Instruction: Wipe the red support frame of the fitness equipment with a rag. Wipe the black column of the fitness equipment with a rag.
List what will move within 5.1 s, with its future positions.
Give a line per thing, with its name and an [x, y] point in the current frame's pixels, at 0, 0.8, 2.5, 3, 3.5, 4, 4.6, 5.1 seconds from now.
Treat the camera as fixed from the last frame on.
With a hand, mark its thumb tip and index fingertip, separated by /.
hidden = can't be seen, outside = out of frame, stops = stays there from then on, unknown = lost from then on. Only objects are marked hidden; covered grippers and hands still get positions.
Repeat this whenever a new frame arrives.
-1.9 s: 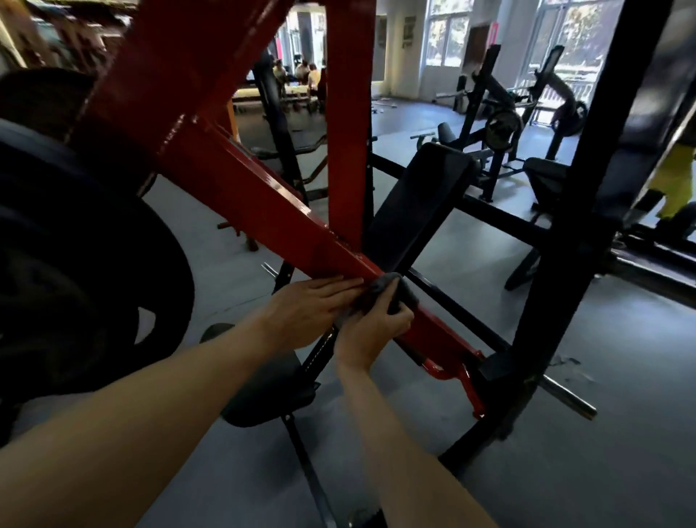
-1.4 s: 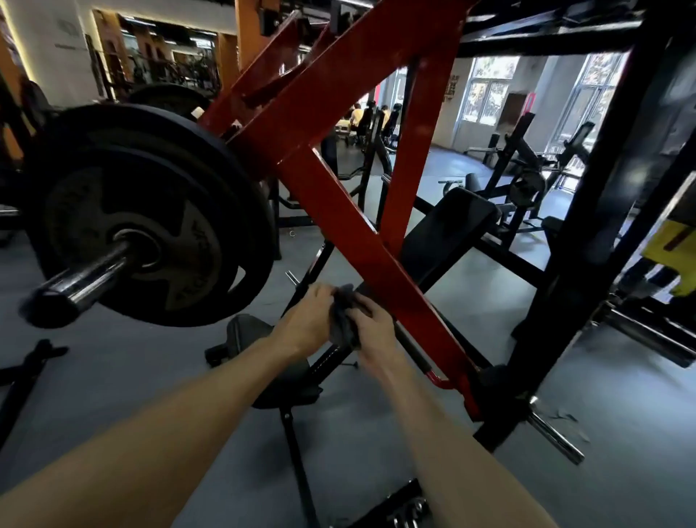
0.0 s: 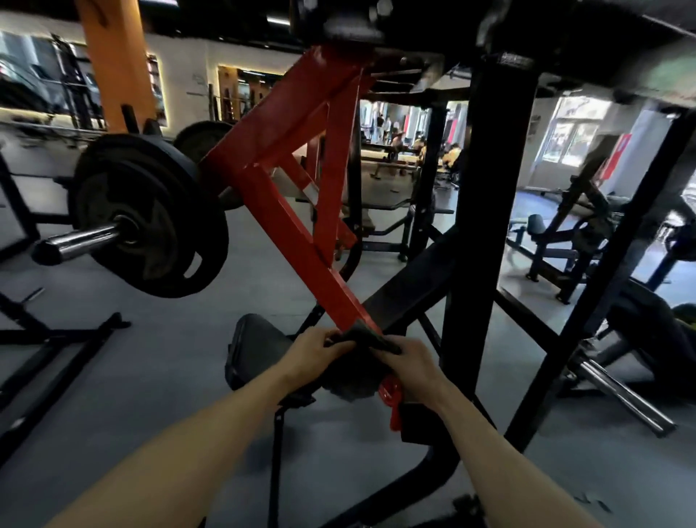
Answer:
dark gray rag: [359, 357] [435, 219] [498, 114] [483, 194] [477, 178] [482, 138] [475, 184] [458, 269]
left hand: [356, 340]/[349, 350] [410, 210]/[422, 204] [485, 130]/[476, 76] [471, 207]/[482, 161] [458, 196]/[462, 158] [470, 162]/[464, 151] [467, 208]/[458, 201] [456, 284]/[456, 270]
right hand: [369, 347]/[368, 352] [454, 208]/[460, 208] [491, 143]/[539, 82] [481, 227]/[509, 183] [480, 203]/[490, 177] [490, 158]/[503, 149] [478, 196]/[486, 196] [467, 275]/[468, 272]

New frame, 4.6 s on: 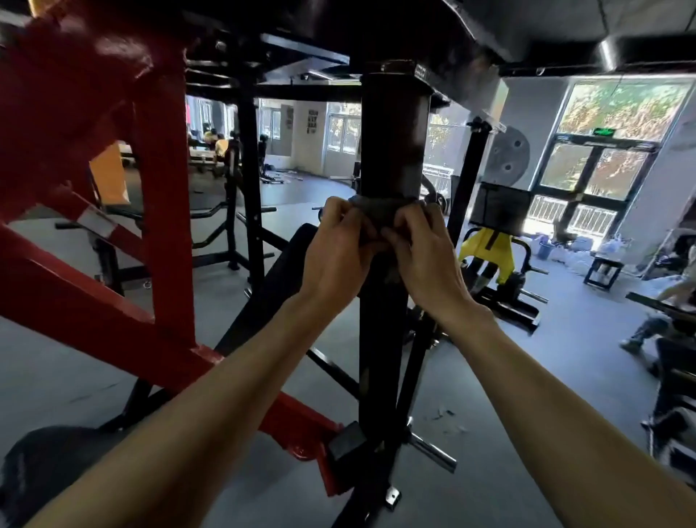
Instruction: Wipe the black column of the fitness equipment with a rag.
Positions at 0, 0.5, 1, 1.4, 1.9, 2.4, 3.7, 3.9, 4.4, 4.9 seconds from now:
dark gray rag: [381, 214] [372, 306] [368, 363] [369, 347] [369, 358] [367, 417] [361, 426] [348, 433] [318, 497] outside
left hand: [376, 241]/[364, 235] [373, 322]/[367, 305] [359, 379]/[360, 364] [362, 365]/[360, 348] [372, 377]/[365, 365] [374, 432]/[361, 410] [353, 440]/[352, 433] [339, 442]/[339, 436] [317, 504]/[310, 475] outside/[343, 517]
right hand: [390, 228]/[397, 227] [386, 310]/[386, 307] [383, 376]/[381, 367] [379, 359]/[383, 354] [383, 368]/[385, 366] [384, 426]/[381, 424] [371, 439]/[372, 433] [354, 447]/[355, 436] [327, 511]/[332, 484] outside/[367, 513]

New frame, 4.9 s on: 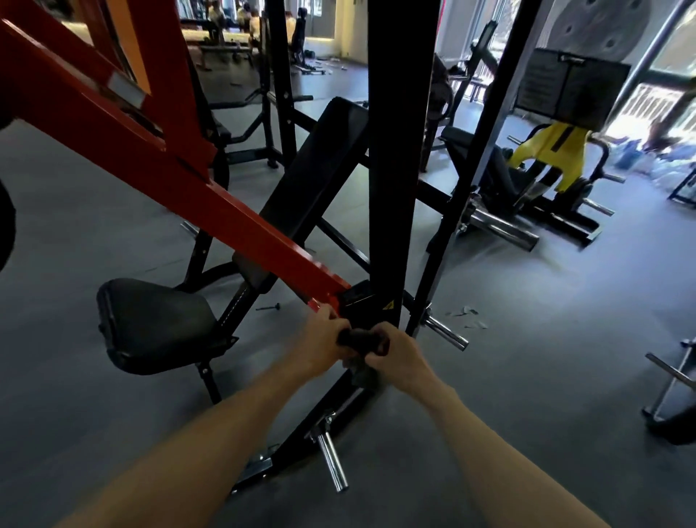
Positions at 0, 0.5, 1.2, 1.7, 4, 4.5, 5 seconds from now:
dark gray rag: [362, 348] [393, 286] [383, 287] [394, 296] [385, 331] [382, 333] [380, 338]
left hand: [356, 350]/[346, 339] [371, 292]/[371, 283] [384, 308]/[386, 292] [382, 313]/[391, 298] [385, 352]/[384, 340] [392, 363]/[379, 339] [376, 348]/[373, 330]
right hand: [368, 356]/[367, 337] [408, 280]/[403, 270] [383, 306]/[384, 288] [395, 314]/[393, 303] [393, 347]/[393, 332] [383, 347]/[386, 331] [385, 345]/[379, 343]

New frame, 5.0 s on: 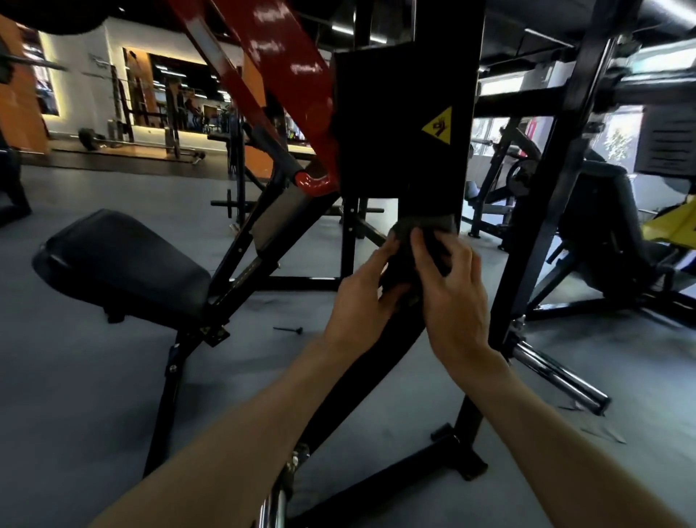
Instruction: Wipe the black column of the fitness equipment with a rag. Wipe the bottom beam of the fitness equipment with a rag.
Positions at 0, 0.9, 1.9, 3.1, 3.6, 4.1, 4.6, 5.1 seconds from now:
dark gray rag: [411, 250] [345, 372] [294, 429] [264, 442] [243, 473] [226, 492] [220, 503] [222, 495]
left hand: [402, 277]/[398, 233] [336, 396]/[331, 366] [294, 442]/[286, 417] [263, 449]/[263, 431] [236, 482]/[242, 457] outside/[210, 503] outside/[191, 517] outside
right hand: [421, 274]/[407, 245] [345, 394]/[353, 375] [315, 458]/[308, 441] [289, 464]/[283, 436] [260, 467]/[260, 459] [245, 497]/[243, 479] [215, 509]/[237, 504] [219, 509]/[231, 456]

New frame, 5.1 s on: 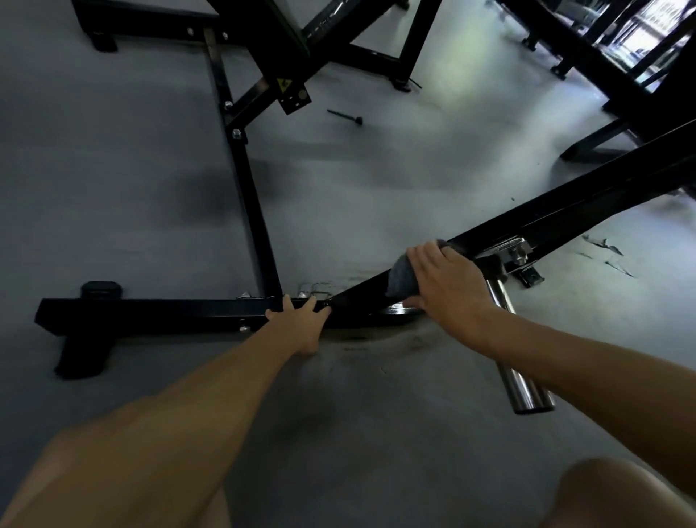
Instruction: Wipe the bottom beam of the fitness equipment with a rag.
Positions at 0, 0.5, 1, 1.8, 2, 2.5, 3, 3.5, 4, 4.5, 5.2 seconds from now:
dark gray rag: [409, 274] [396, 281] [329, 310] [324, 310] [358, 299] [354, 294] [304, 305] [145, 309] [219, 310] [74, 311] [78, 310]
left hand: [308, 342]/[329, 304] [319, 319]/[331, 299] [303, 339]/[309, 299] [287, 366]/[296, 304] [288, 360]/[296, 305] [282, 344]/[299, 304] [223, 356]/[259, 312] [87, 328]/[108, 287] [25, 330]/[79, 279] outside/[11, 289] outside/[18, 279]
right hand: [407, 287]/[415, 238] [403, 276]/[400, 257] [344, 306]/[341, 290] [336, 309]/[335, 291] [374, 290]/[368, 266] [362, 295]/[365, 282] [297, 317]/[312, 296] [94, 327]/[127, 286] [214, 321]/[205, 295] [73, 319]/[43, 301] [77, 324]/[55, 300]

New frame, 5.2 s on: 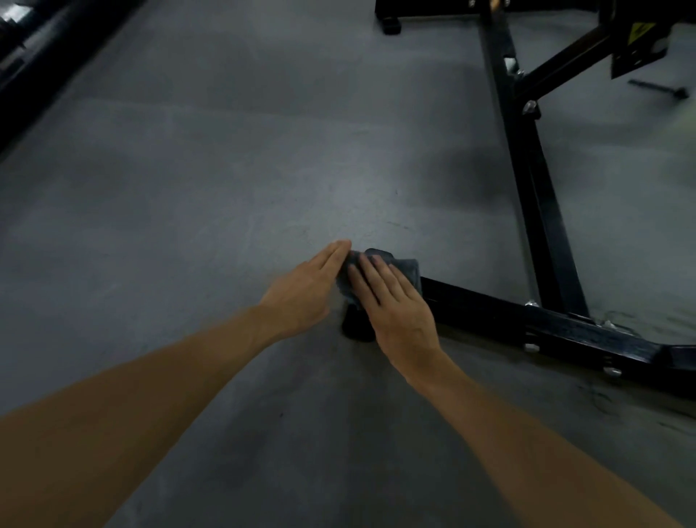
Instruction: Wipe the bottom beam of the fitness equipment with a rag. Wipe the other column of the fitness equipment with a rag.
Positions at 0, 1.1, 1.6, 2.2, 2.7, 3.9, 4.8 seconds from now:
dark gray rag: [380, 277] [487, 310] [620, 296] [541, 185] [546, 225] [387, 337] outside
left hand: [317, 288]/[345, 235] [402, 298]/[418, 252] [518, 275]/[496, 243] [497, 278]/[490, 208] [494, 275]/[483, 208] [379, 257]/[378, 240] outside
right hand: [377, 290]/[364, 262] [473, 324]/[480, 293] [577, 307]/[603, 264] [520, 216]/[524, 180] [554, 242]/[530, 222] [399, 357]/[405, 326] outside

